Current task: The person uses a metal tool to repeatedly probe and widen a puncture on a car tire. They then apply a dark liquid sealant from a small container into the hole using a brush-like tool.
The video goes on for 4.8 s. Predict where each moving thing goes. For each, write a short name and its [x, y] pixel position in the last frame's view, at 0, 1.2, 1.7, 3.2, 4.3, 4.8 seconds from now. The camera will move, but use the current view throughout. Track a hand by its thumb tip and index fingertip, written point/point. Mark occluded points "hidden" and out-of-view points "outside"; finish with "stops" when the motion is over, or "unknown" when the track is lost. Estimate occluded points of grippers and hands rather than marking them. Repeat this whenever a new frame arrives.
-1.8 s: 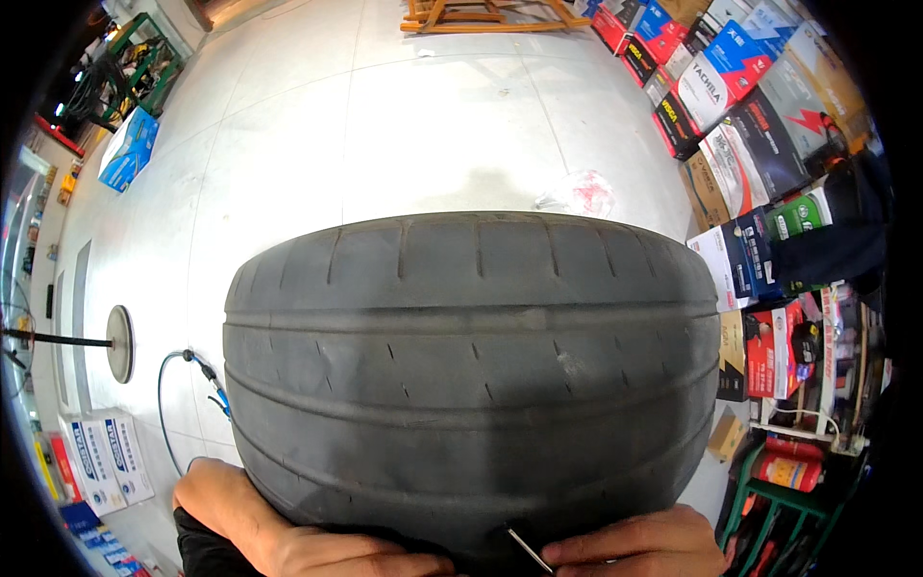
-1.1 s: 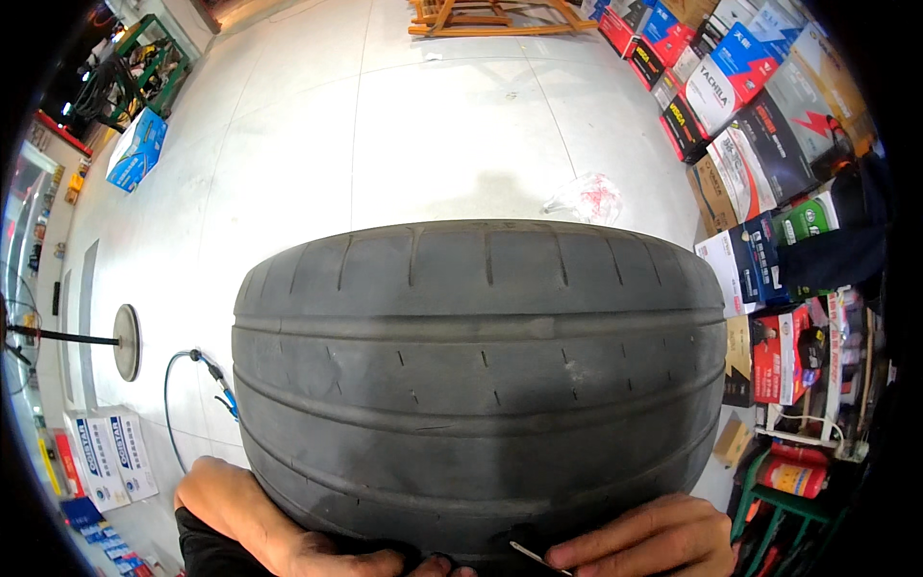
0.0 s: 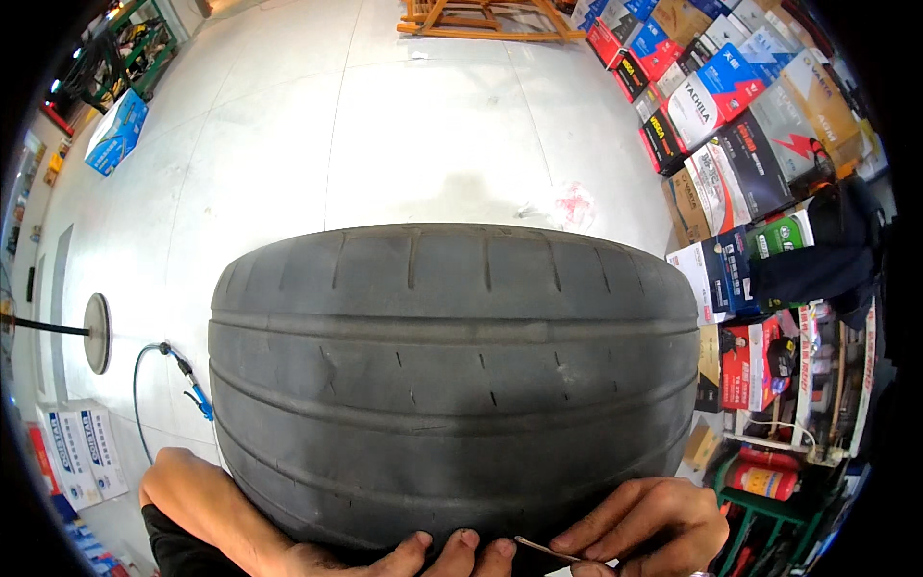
flathead screwdriver: [560, 555] [562, 561] [558, 557] [559, 550] [590, 576] outside
left hand: outside/[500, 570] outside/[508, 575] outside/[508, 573] outside outside outside
right hand: [574, 575]/[640, 575] [575, 576]/[642, 572] [569, 570]/[644, 569] [568, 572]/[640, 564] outside/[715, 569] outside

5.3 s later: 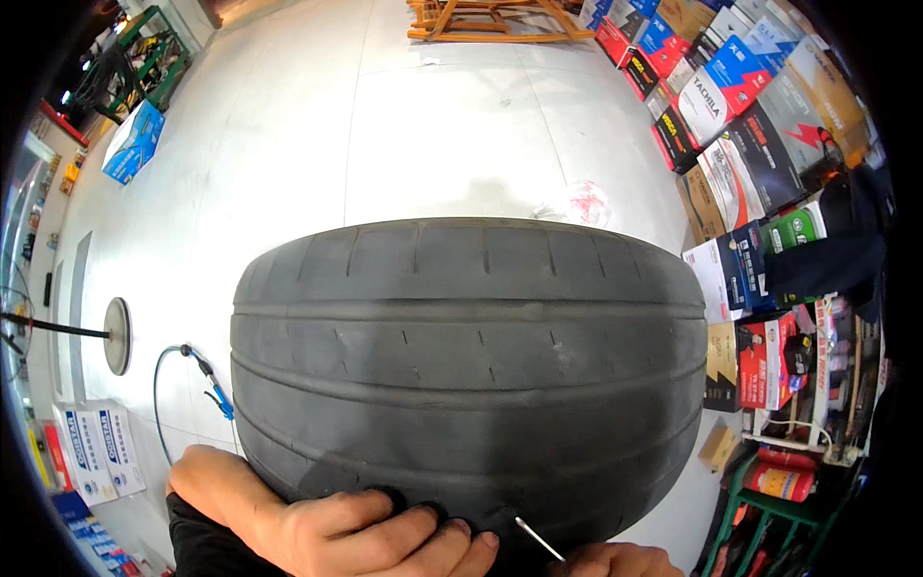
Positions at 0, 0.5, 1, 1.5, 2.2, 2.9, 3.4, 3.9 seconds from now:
flathead screwdriver: [552, 551] [545, 552] [545, 543] [552, 548] [555, 545] [541, 537] [544, 536] [551, 532]
left hand: [469, 553]/[503, 553] [450, 551]/[496, 546] [446, 548]/[498, 537] [444, 550]/[504, 537] [446, 569]/[494, 547] [437, 558]/[498, 536] [438, 559]/[500, 535] [467, 557]/[511, 526]

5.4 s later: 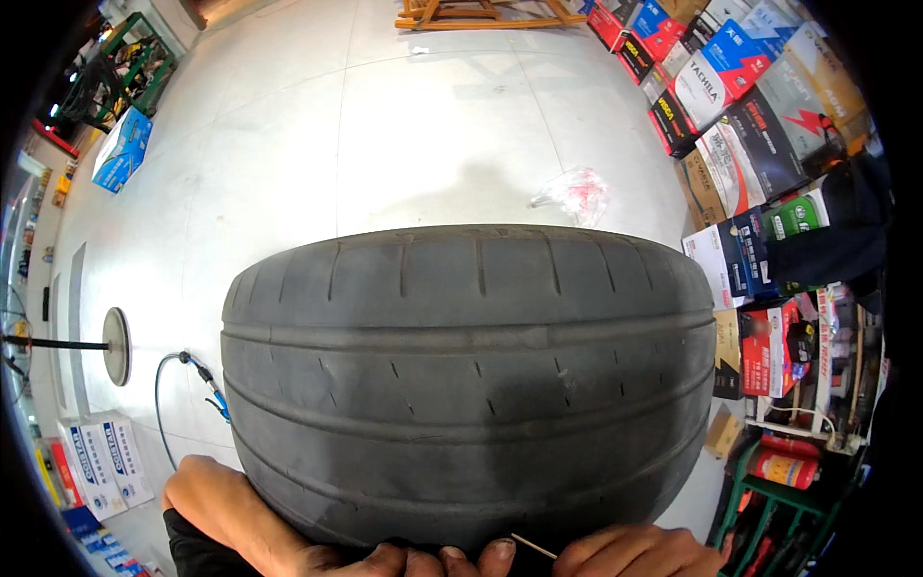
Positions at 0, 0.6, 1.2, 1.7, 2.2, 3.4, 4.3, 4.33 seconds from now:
flathead screwdriver: [547, 552] [560, 551] [566, 550] [562, 553] [559, 546] [557, 552] [578, 550] [573, 555]
left hand: [471, 572]/[515, 549] [470, 576]/[518, 549] outside/[517, 551] outside/[519, 549] outside/[528, 555] outside/[519, 550] stops
right hand: outside outside [756, 575]/outside outside outside outside [750, 570]/outside [750, 573]/outside

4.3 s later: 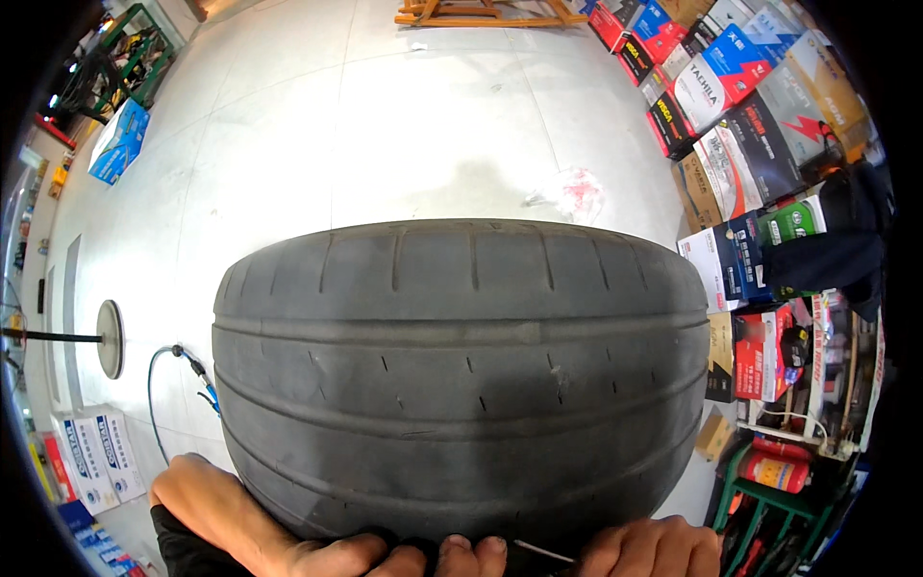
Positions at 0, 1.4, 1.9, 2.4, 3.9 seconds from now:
flathead screwdriver: [560, 557] [546, 558] [538, 550] [578, 547] [544, 560]

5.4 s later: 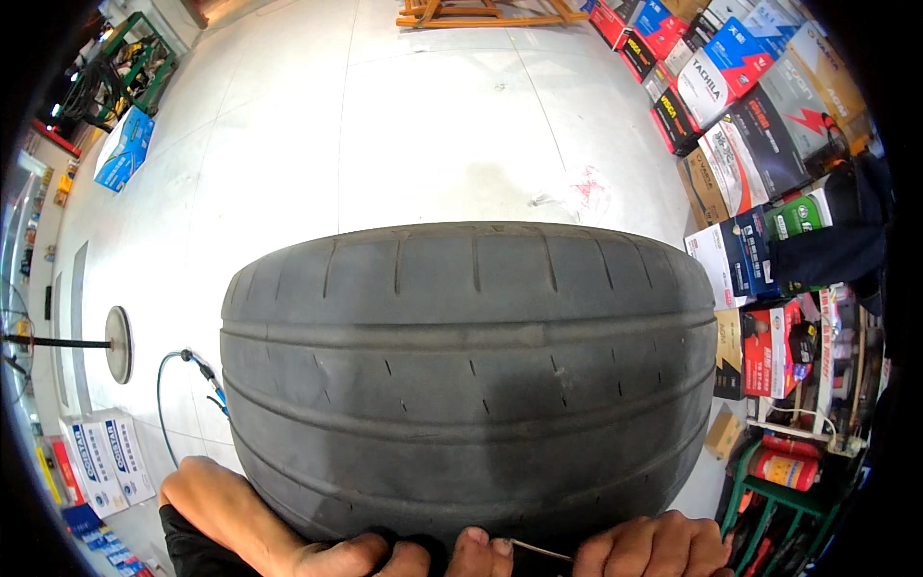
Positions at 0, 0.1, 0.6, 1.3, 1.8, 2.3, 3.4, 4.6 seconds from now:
flathead screwdriver: [557, 555] [557, 571] [538, 568] [545, 563] [551, 566] [537, 569] [550, 568] [548, 567]

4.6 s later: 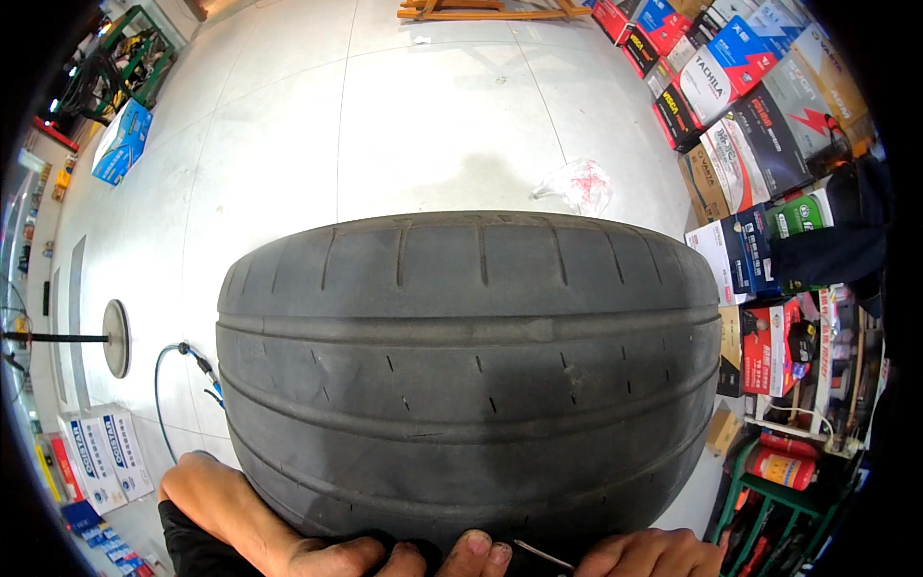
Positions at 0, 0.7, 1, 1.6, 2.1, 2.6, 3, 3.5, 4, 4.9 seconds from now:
flathead screwdriver: [558, 561] [558, 560] [547, 555] [531, 563] outside [700, 512] [605, 534] [567, 542] [579, 540] [579, 550]
left hand: outside/[502, 555] outside/[505, 553] outside/[498, 550] outside/[506, 559] outside/[508, 552] outside/[507, 549] outside/[494, 560] outside outside outside/[474, 576]

